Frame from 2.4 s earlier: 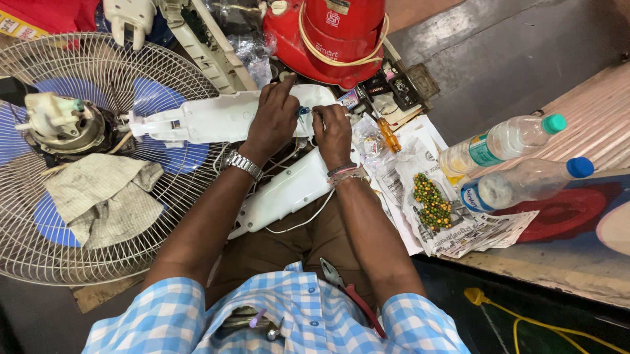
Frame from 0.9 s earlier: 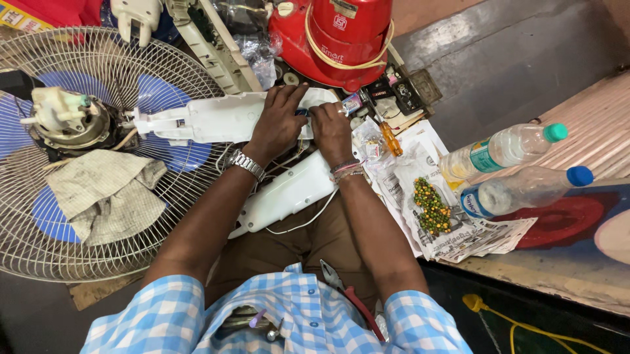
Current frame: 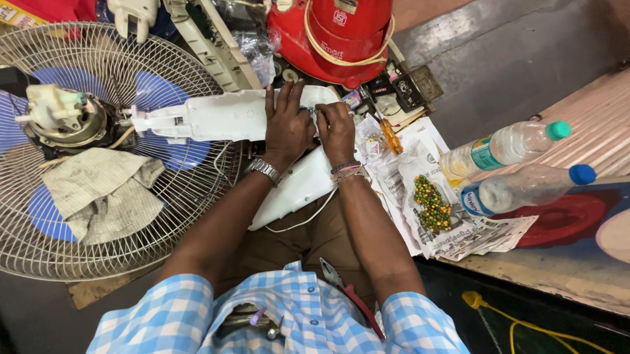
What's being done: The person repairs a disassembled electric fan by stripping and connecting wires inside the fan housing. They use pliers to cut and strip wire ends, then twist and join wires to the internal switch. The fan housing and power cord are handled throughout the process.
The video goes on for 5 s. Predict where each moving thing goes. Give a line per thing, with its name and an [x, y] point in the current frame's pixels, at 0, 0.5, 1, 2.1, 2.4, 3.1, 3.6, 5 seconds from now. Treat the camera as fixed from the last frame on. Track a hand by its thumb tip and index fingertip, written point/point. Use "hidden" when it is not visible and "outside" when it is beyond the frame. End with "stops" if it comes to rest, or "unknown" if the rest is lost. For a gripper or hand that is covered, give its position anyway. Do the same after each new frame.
right hand: [319, 113]/[319, 106] [318, 114]/[318, 108] [316, 117]/[315, 110] [312, 120]/[307, 110] [311, 118]/[308, 112] [319, 114]/[313, 108] [319, 119]/[320, 114] [314, 124]/[309, 116]

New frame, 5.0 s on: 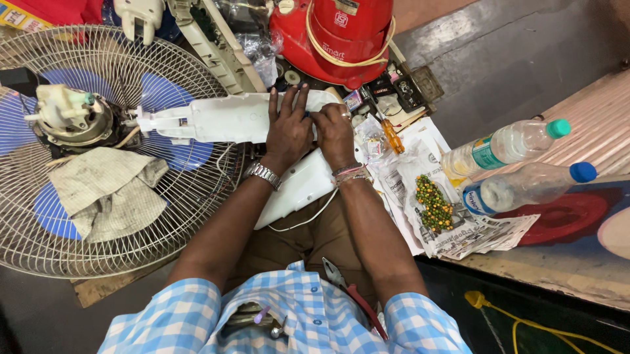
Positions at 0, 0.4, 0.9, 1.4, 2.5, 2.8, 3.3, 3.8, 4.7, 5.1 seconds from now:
left hand: [313, 121]/[307, 121] [312, 119]/[306, 121] [312, 128]/[306, 120] [311, 125]/[305, 116] [312, 135]/[305, 135] [316, 131]/[307, 126] [313, 124]/[306, 126] [315, 124]/[305, 124] [316, 127]/[309, 122] [310, 128]/[305, 128]
right hand: [317, 121]/[312, 113] [318, 119]/[311, 110] [316, 122]/[310, 112] [316, 115]/[314, 110] [334, 137]/[336, 132] [327, 129]/[327, 124] [319, 118]/[320, 113] [316, 122]/[311, 113] stops

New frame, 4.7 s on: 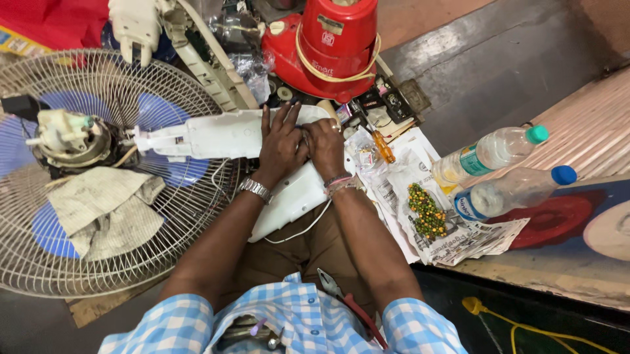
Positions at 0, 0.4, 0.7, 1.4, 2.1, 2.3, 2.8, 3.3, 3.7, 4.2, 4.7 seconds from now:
white power cord: hidden hidden hidden hidden [323, 153] [329, 151] [325, 161] [323, 163] [320, 161] [318, 166] [322, 160]
left hand: [308, 139]/[301, 135] [302, 141]/[296, 141] [301, 143]/[297, 141] [302, 145]/[298, 144] [306, 140]/[305, 138] [323, 142]/[322, 137] [306, 175]/[304, 165] [316, 176]/[313, 167] [312, 169]/[310, 164] [307, 168]/[308, 166] [317, 155]/[319, 153]
right hand: [307, 132]/[304, 125] [307, 136]/[304, 129] [307, 136]/[304, 132] [363, 131]/[366, 125] [324, 152]/[329, 144] [322, 152]/[327, 145] [335, 153]/[335, 143] [329, 162]/[331, 153] [328, 165]/[330, 156] [318, 170]/[322, 162] [323, 163]/[326, 157]

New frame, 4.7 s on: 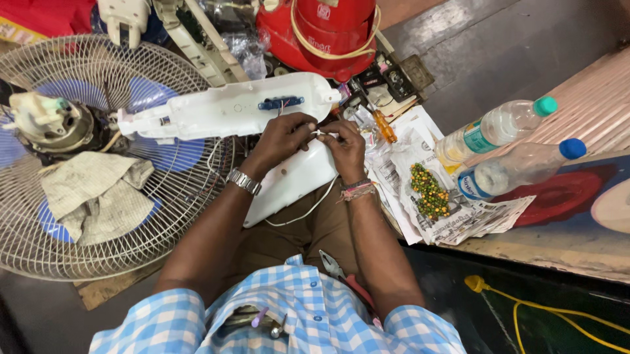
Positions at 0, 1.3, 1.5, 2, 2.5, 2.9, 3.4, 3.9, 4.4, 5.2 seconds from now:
left hand: [313, 127]/[315, 126] [316, 133]/[316, 127] [318, 129]/[316, 124] [315, 127]/[314, 127] [315, 126]/[325, 118] [320, 130]/[321, 127] [312, 126]/[318, 124] [308, 126]/[309, 117] [317, 128]/[320, 123] [318, 130]/[314, 119]
right hand: [319, 136]/[322, 130] [334, 126]/[335, 118] [330, 128]/[332, 121] [323, 129]/[328, 123] [331, 124]/[342, 120] [330, 124]/[341, 120] [337, 123]/[336, 117] [326, 128]/[328, 119] [338, 124]/[340, 118] [328, 127]/[329, 121]

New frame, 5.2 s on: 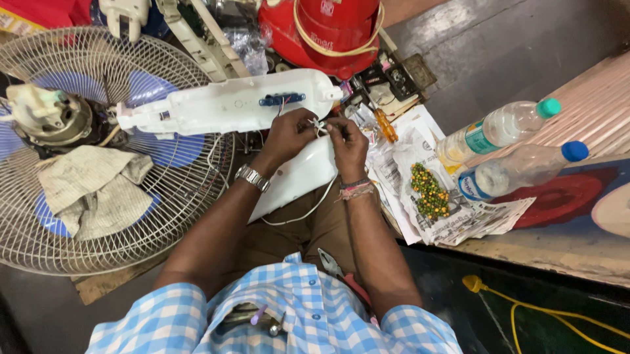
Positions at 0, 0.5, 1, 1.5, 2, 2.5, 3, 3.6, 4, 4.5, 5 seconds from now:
left hand: [319, 129]/[315, 118] [321, 126]/[315, 126] [318, 125]/[311, 121] [311, 120]/[309, 103] [319, 131]/[317, 131] [319, 124]/[321, 123] [317, 120]/[312, 114] [324, 126]/[312, 113] [318, 121]/[307, 108] [324, 129]/[318, 106] [310, 121]/[303, 102]

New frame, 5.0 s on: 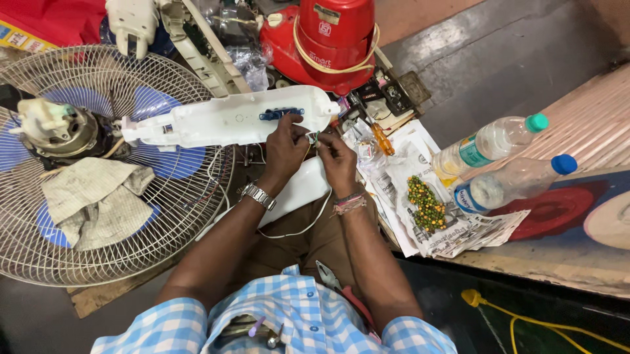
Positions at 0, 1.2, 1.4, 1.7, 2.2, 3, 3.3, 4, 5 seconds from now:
white power cord: [313, 138] [313, 144] [313, 140] [309, 140] [330, 132] [348, 129] [350, 128] [406, 90] [367, 110]
left hand: [306, 135]/[300, 117] [313, 150]/[316, 141] [309, 146]/[305, 138] [312, 150]/[308, 137] [302, 148]/[301, 143] [320, 149]/[319, 138] [309, 151]/[311, 143] [282, 157]/[283, 144] [279, 171]/[280, 170]
right hand: [318, 143]/[318, 133] [320, 141]/[324, 128] [320, 142]/[319, 132] [316, 147]/[315, 135] [344, 134]/[347, 125] [343, 130]/[343, 129] [352, 131]/[354, 125] [443, 113]/[435, 106] [383, 148]/[377, 142]

